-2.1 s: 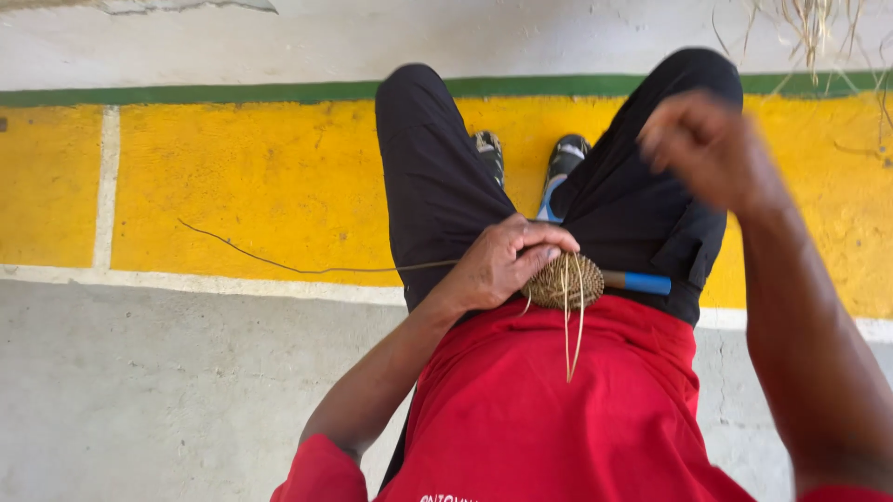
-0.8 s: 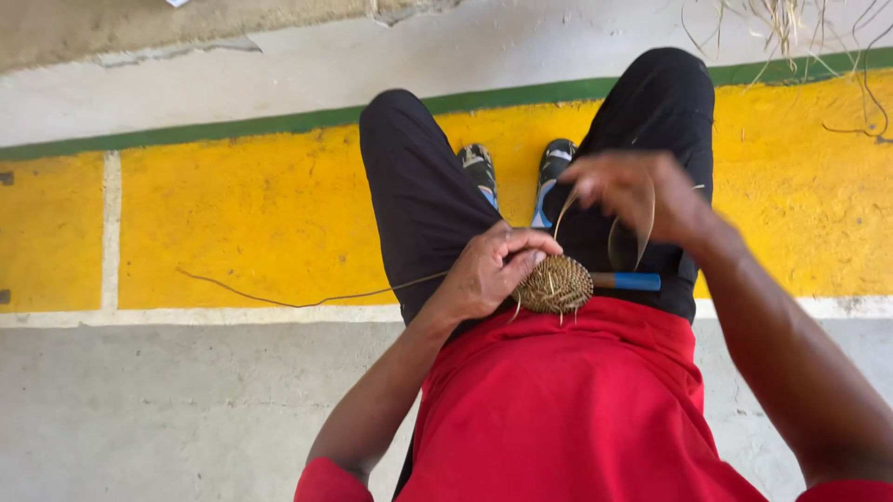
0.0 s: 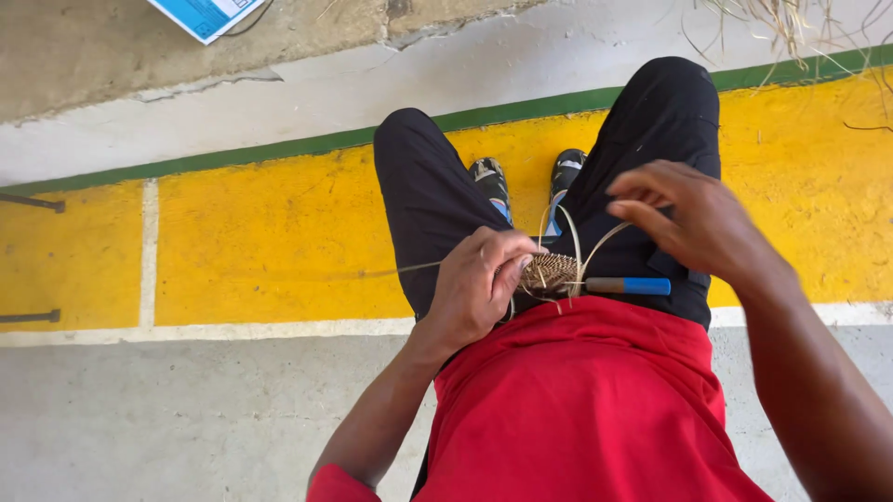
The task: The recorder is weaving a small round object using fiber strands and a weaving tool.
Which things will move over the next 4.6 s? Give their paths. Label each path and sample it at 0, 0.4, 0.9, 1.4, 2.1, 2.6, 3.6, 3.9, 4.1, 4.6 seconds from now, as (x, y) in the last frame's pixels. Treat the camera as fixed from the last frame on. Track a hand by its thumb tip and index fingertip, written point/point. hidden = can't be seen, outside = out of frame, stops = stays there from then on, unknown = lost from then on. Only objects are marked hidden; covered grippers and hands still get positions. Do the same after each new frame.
small round woven fiber disc: (547, 275) (528, 288) (530, 292) (535, 292) (527, 292) (526, 295) (524, 290) stops
pale flat fiber strand: (603, 240) (571, 293) (593, 285) (615, 271) (604, 247) (578, 233) (601, 168) (608, 146) (570, 107) (595, 165)
long dark fiber strand: (391, 271) (260, 294) (247, 282) (267, 237) (304, 237) (346, 313) (330, 319) (331, 319) (327, 312) (324, 319)
left hand: (525, 261)/(530, 242) (527, 308)/(524, 299) (464, 307)/(454, 303) (474, 289)/(469, 280) (494, 280)/(492, 271) (516, 277)/(521, 272) (519, 261)/(531, 259) (516, 253)/(529, 251) stops
right hand: (613, 214)/(613, 196) (550, 321)/(541, 289) (565, 315)/(556, 300) (579, 311)/(552, 300) (567, 296)/(548, 248) (560, 286)/(568, 258) unknown

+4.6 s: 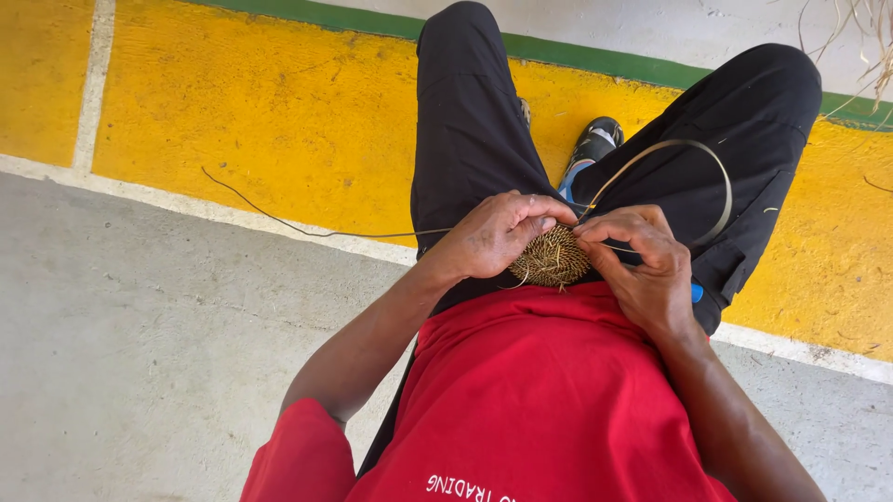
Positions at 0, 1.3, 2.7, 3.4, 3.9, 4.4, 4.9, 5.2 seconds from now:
small round woven fiber disc: (550, 255) (553, 259) (554, 257) (554, 259) (557, 258) (560, 265) (548, 256) (559, 231)
pale flat fiber strand: (691, 144) (620, 189) (678, 153) (671, 151) (711, 126) (642, 184) (601, 178) (600, 102)
long dark fiber strand: (325, 234) (341, 245) (325, 217) (333, 220) (325, 224) (343, 205) (333, 230) (325, 242)
left hand: (555, 221)/(573, 218) (552, 229)/(566, 227) (551, 222)/(569, 218) (557, 229)/(572, 220) (557, 227)/(571, 219) (557, 239)/(556, 230) (547, 238)/(546, 225) (555, 225)/(544, 214)
right hand: (582, 244)/(586, 235) (588, 212)/(580, 196) (587, 251)/(591, 239) (573, 246)/(582, 233) (618, 227)/(629, 218) (576, 259)/(582, 249) (620, 268)/(638, 237) (647, 293)/(663, 259)

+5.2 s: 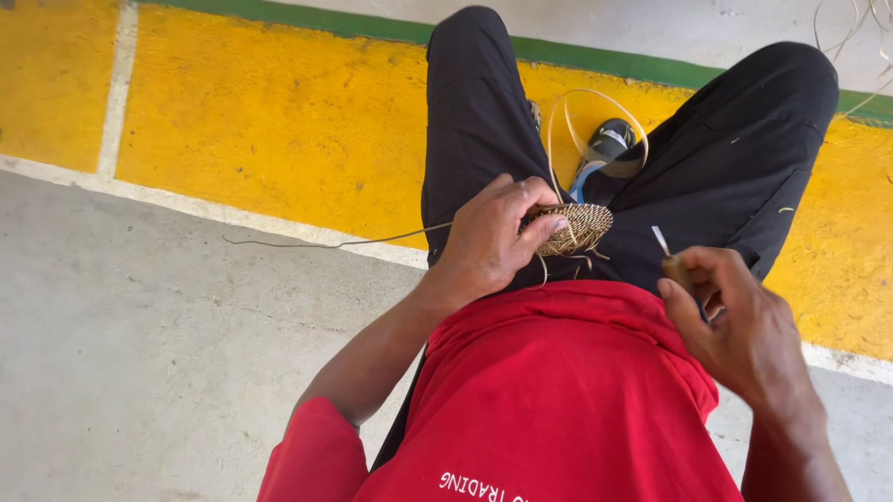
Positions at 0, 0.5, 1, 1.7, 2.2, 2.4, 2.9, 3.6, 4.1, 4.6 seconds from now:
small round woven fiber disc: (569, 229) (586, 215) (594, 217) (580, 274) (576, 266) (574, 268) (570, 267) (575, 272) stops
awl with blue handle: (679, 275) (613, 259) (622, 258) (650, 279) (664, 290) stops
pale flat fiber strand: (607, 100) (644, 116) (671, 146) (653, 159) (677, 187) (763, 194) (719, 146) (629, 298) (606, 232) (614, 156)
long dark fiber strand: (342, 244) (323, 242) (263, 239) (351, 211) (335, 184) (411, 247) (331, 244) (357, 247) (349, 226) (350, 216)
left hand: (565, 223)/(554, 212) (576, 224)/(562, 216) (590, 228)/(585, 214) (579, 245)/(580, 242) (579, 241)/(587, 236) (576, 237)/(587, 233) (575, 236)/(588, 229) (577, 240)/(592, 232) (575, 246)/(587, 238) (586, 252)/(602, 246)
right hand: (661, 289)/(676, 255) (585, 271)/(596, 231) (600, 270)/(608, 228) (605, 225)/(599, 225) (737, 169)/(726, 198) outside (604, 254)/(610, 240) (614, 238)/(610, 223) (630, 198)/(619, 188) (660, 1)/(676, 50)

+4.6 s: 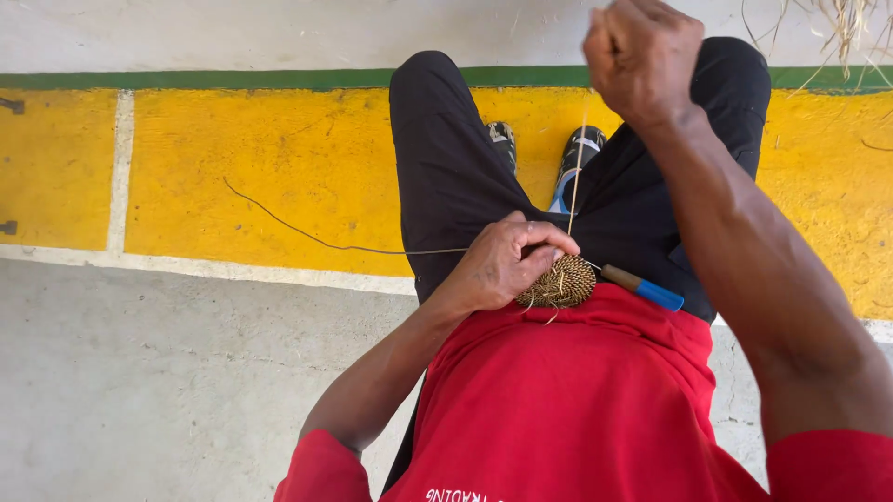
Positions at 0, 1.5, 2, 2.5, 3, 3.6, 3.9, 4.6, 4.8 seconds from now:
pale flat fiber strand: (578, 167) (654, 156) (624, 269) (596, 247) (585, 177) (635, 99) (646, 137) (636, 178) (637, 195)
right hand: (598, 27)/(619, 67) (590, 248)/(592, 238) (592, 236)/(580, 224) (598, 213)/(587, 206) (594, 65)/(617, 95) (688, 210)/(686, 208) (594, 245)/(596, 232) (578, 258)/(582, 246) (587, 257)/(589, 246)

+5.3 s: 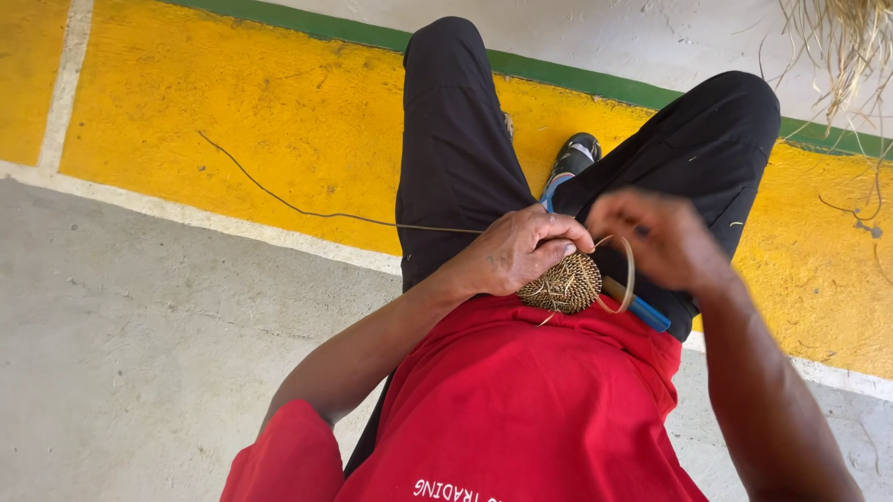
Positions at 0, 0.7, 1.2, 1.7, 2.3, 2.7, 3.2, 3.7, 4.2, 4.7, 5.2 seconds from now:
pale flat fiber strand: (629, 272) (590, 247) (679, 162) (666, 184) (667, 210) (661, 215) (599, 317) (615, 270) (621, 197) (690, 151) (667, 206)
long dark fiber strand: (328, 215) (314, 215) (290, 212) (313, 201) (312, 201) (320, 200) (320, 196) (313, 199) (298, 198) (319, 193) (318, 198)
left hand: (571, 249)/(588, 248) (567, 249)/(583, 247) (562, 242)/(570, 240) (562, 248)/(580, 248) stops
right hand: (614, 210)/(609, 204) (598, 196)/(605, 217) (840, 81)/(803, 100) (601, 272)/(606, 254) (590, 265)/(601, 256) (587, 267)/(599, 255) (599, 247)/(591, 231) (600, 242)/(593, 237) (681, 116)/(684, 146) (619, 255)/(640, 237) (597, 258)/(604, 249)

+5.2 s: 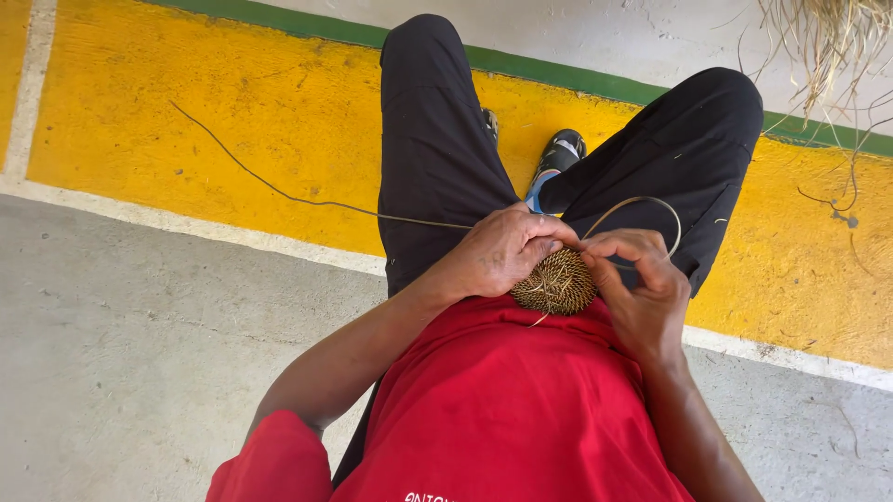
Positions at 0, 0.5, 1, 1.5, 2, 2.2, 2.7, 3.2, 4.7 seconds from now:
small round woven fiber disc: (554, 279) (557, 280) (566, 281) (570, 283) (570, 288) (567, 281) (563, 281) (577, 273) (515, 277)
pale flat fiber strand: (656, 201) (652, 217) (589, 308) (569, 316) (584, 343) (569, 341) (622, 251) (591, 168) (601, 265)
long dark fiber strand: (304, 201) (314, 200) (313, 196) (327, 190) (323, 191) (321, 192) (310, 208) (326, 215) (337, 195)
left hand: (561, 243)/(577, 244) (559, 249)/(579, 240) (566, 254)/(586, 244) (571, 254)/(588, 248) (573, 254)/(590, 251) (573, 256)/(592, 253) (568, 250)/(583, 245) (572, 244)/(585, 239) (467, 271)/(464, 258)
right hand: (587, 255)/(594, 246) (578, 259)/(588, 250) (594, 243)/(582, 230) (583, 252)/(569, 244) (622, 224)/(609, 210) (588, 255)/(571, 251) (599, 235)/(589, 219) (623, 83)/(638, 108) (553, 299)/(554, 284)

